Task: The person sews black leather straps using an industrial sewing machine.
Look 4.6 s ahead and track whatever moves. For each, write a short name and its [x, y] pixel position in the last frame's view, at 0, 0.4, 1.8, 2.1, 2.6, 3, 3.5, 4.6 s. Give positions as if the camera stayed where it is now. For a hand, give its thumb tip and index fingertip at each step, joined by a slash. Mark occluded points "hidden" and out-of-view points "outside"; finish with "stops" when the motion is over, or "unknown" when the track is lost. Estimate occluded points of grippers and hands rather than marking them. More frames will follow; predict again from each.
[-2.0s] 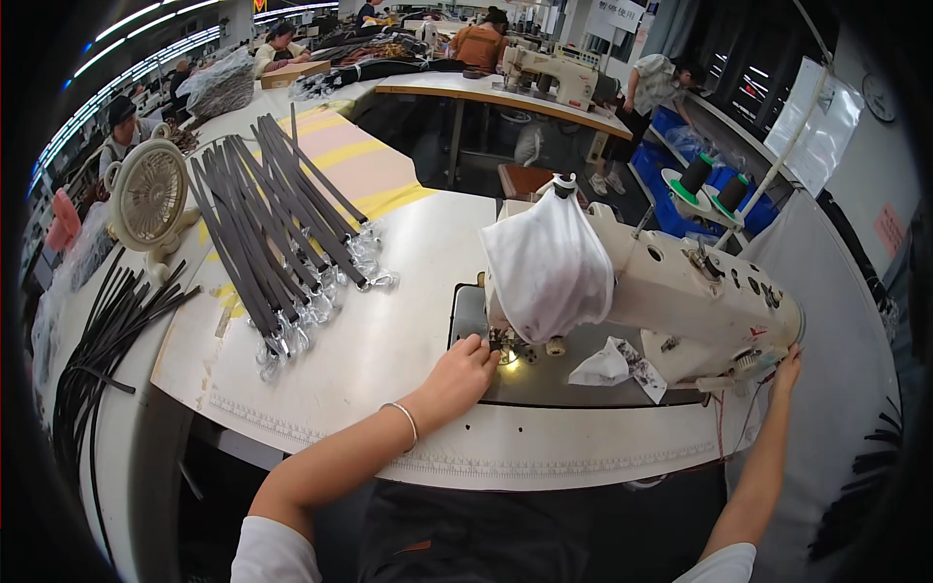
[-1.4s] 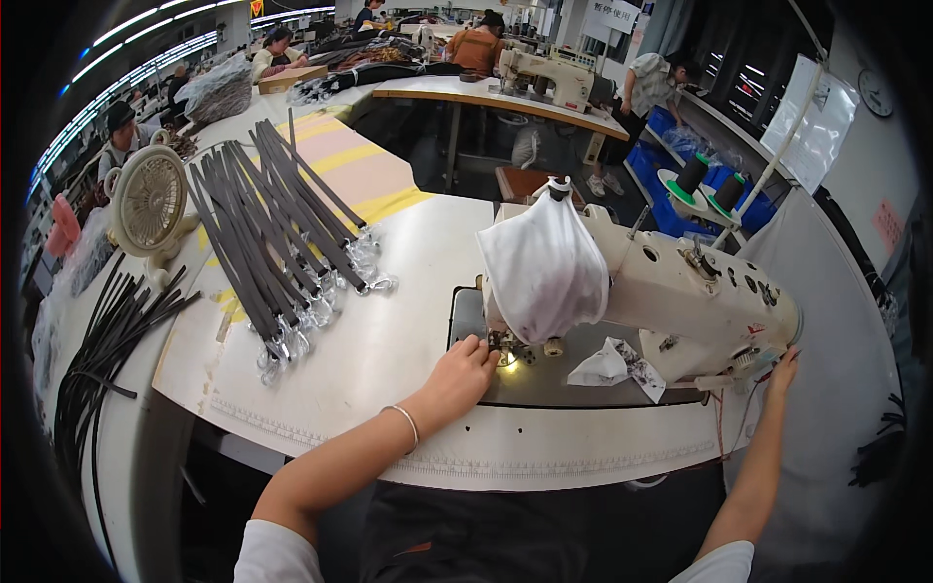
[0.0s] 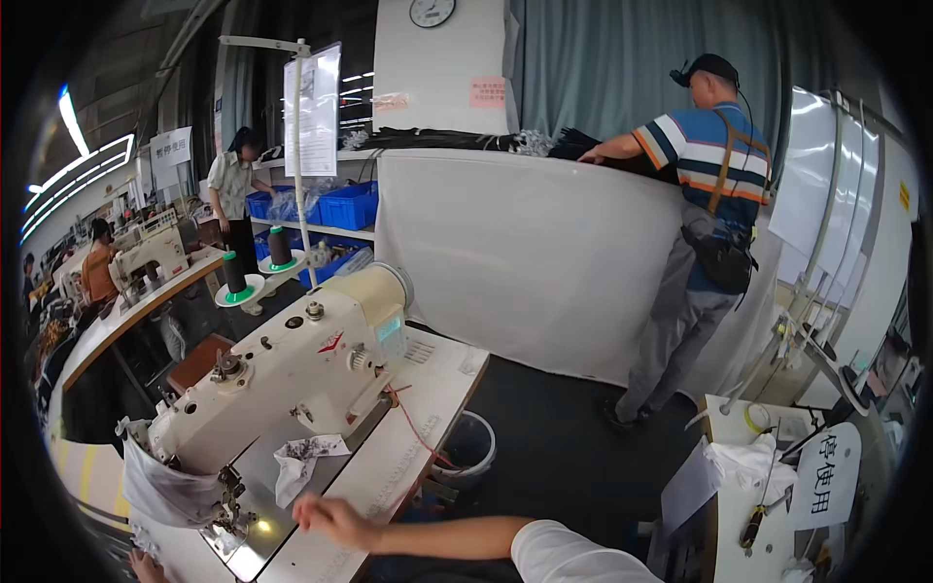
sewing machine handwheel: [394, 284] [394, 284] [430, 264] [435, 253] [442, 254] [441, 257] [431, 262] [434, 259]
left hand: [150, 564]/[148, 556] outside [262, 563]/[253, 545] [261, 556]/[252, 538] [264, 549]/[254, 531] stops
right hand: [306, 501]/[306, 508] outside [454, 278]/[453, 276] [426, 239]/[437, 240] [420, 238]/[432, 237] [453, 275]/[451, 280] [438, 260]/[442, 270] [453, 275]/[446, 279]

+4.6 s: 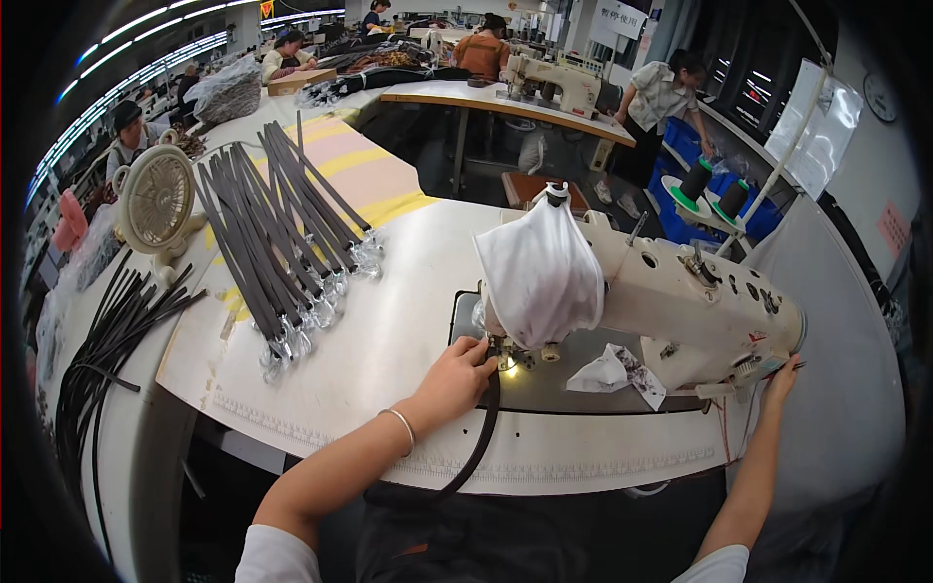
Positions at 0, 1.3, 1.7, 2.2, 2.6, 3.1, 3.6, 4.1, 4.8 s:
black leather strap: [485, 434] [484, 436] [486, 435] [489, 435] [497, 434] [489, 432] [489, 437] [495, 439] [487, 384]
black thread snips: hidden hidden hidden hidden hidden hidden [785, 373] [523, 463] [489, 454]
left hand: [481, 380]/[497, 359] [482, 384]/[498, 364] [482, 381]/[497, 361] [483, 381]/[501, 362] [489, 377]/[505, 357] [487, 378]/[502, 361] [484, 383]/[498, 367] [483, 395]/[496, 383] [447, 345]/[465, 343]
right hand: [799, 355]/[788, 350] [812, 333]/[803, 332] [805, 308]/[807, 309] [810, 309]/[813, 316] [807, 340]/[803, 342] [811, 314]/[812, 316] [793, 364]/[788, 363] [509, 449]/[501, 427] [478, 449]/[472, 430]

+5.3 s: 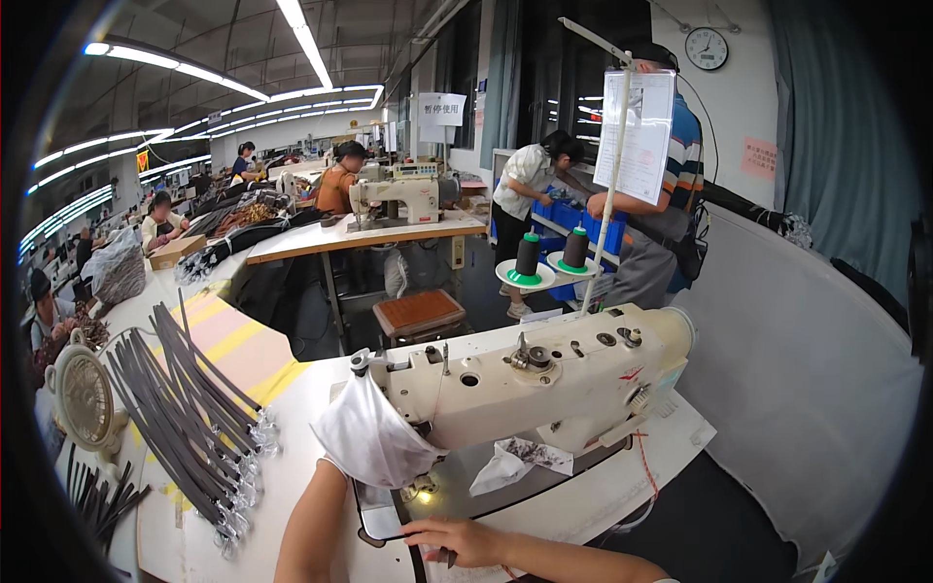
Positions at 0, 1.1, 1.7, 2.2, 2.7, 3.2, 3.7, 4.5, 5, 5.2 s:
black leather strap: [405, 522] [431, 568] [414, 520] stops
black leather strap: hidden [342, 452] [318, 447] [79, 445] hidden hidden hidden hidden hidden hidden
black thread snips: [448, 557] [433, 547] [445, 566] [448, 560] [452, 562] [441, 572] stops
left hand: [357, 407]/[358, 392] [363, 524]/[350, 502] [320, 509]/[314, 482] unknown
right hand: [424, 555]/[406, 542] [414, 538]/[407, 522] [431, 557]/[423, 549] [432, 552]/[424, 548] [435, 555]/[427, 552] [427, 570]/[430, 560] stops

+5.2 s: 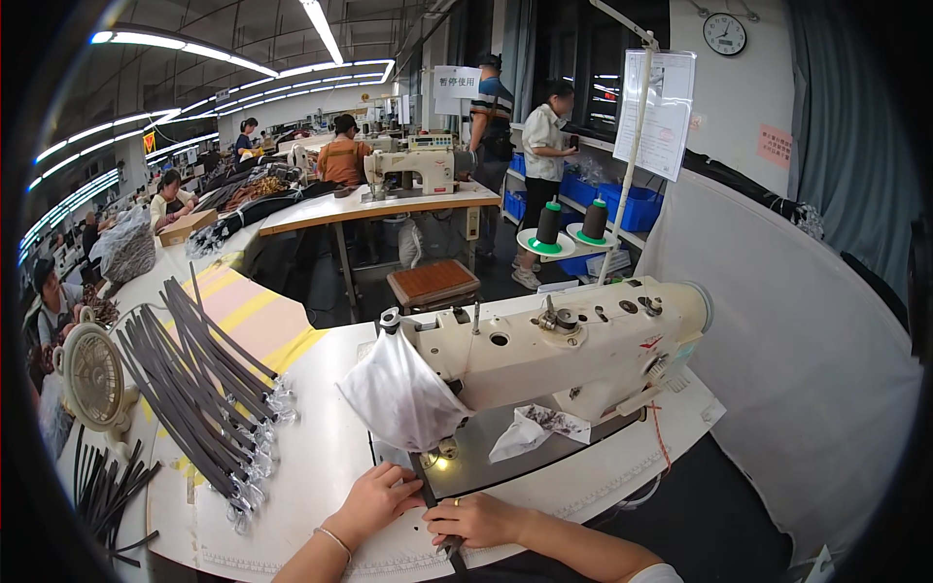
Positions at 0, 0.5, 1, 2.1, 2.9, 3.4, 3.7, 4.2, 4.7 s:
black leather strap: [429, 496] [427, 495] [427, 494] [429, 486] [416, 458] [377, 353] [377, 347] stops
black thread snips: [450, 545] [450, 545] [453, 545] [460, 546] [460, 534] [469, 522] [490, 514] [511, 524] hidden
right hand: [440, 543]/[441, 532] [440, 543]/[440, 532] [440, 544]/[443, 531] [447, 540]/[442, 530] [458, 522]/[444, 518] [464, 510]/[455, 501] [480, 504]/[473, 494] [494, 511]/[489, 500] [718, 283]/[722, 276]

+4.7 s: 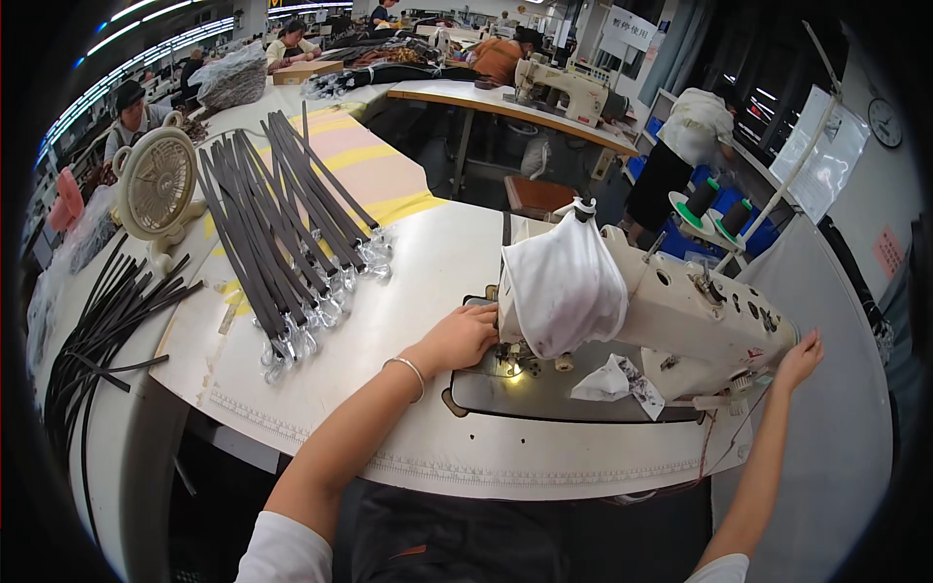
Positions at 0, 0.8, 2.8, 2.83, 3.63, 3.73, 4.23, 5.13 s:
black leather strap: [506, 233] [465, 250] [452, 244] [451, 246] [445, 247] [447, 248] [442, 275] [451, 337]
left hand: [494, 342]/[500, 337] [486, 352]/[478, 343] [493, 360]/[490, 356] [490, 360]/[487, 356] [493, 356]/[488, 354] [494, 357]/[489, 354] [490, 405]/[485, 397] [494, 441]/[493, 413]
right hand: [813, 336]/[817, 333] [801, 354]/[791, 359] [800, 360]/[794, 362] [801, 355]/[796, 355] [804, 339]/[799, 347] [801, 348]/[794, 355] [792, 362]/[784, 360] [617, 473]/[617, 469]

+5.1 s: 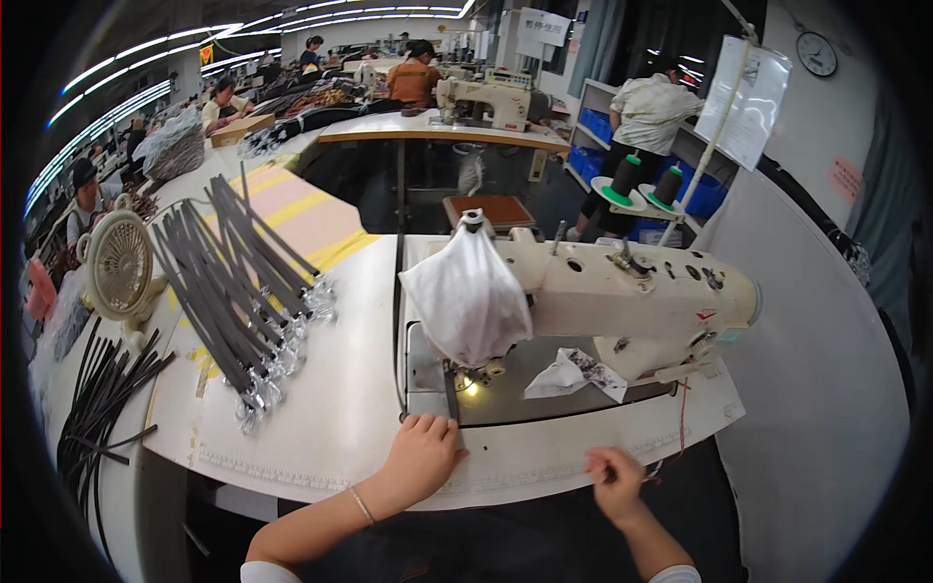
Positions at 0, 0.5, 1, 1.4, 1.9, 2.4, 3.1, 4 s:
black leather strap: [399, 364] [452, 438] [459, 457] [454, 466] [452, 465] [455, 459] [456, 451] [458, 450]
black thread snips: [608, 472] [457, 532] hidden hidden hidden hidden hidden hidden
left hand: [462, 454]/[455, 428] [455, 521]/[456, 501] outside/[456, 561] [445, 480]/[448, 442] [442, 479]/[449, 440] [442, 447]/[445, 421] [443, 426]/[445, 408] [444, 428]/[444, 402]
right hand: [592, 461]/[590, 457] [465, 509]/[452, 525] [454, 526]/[457, 535] [460, 536]/[465, 542] [458, 540]/[467, 540] [448, 571]/[441, 567] outside outside

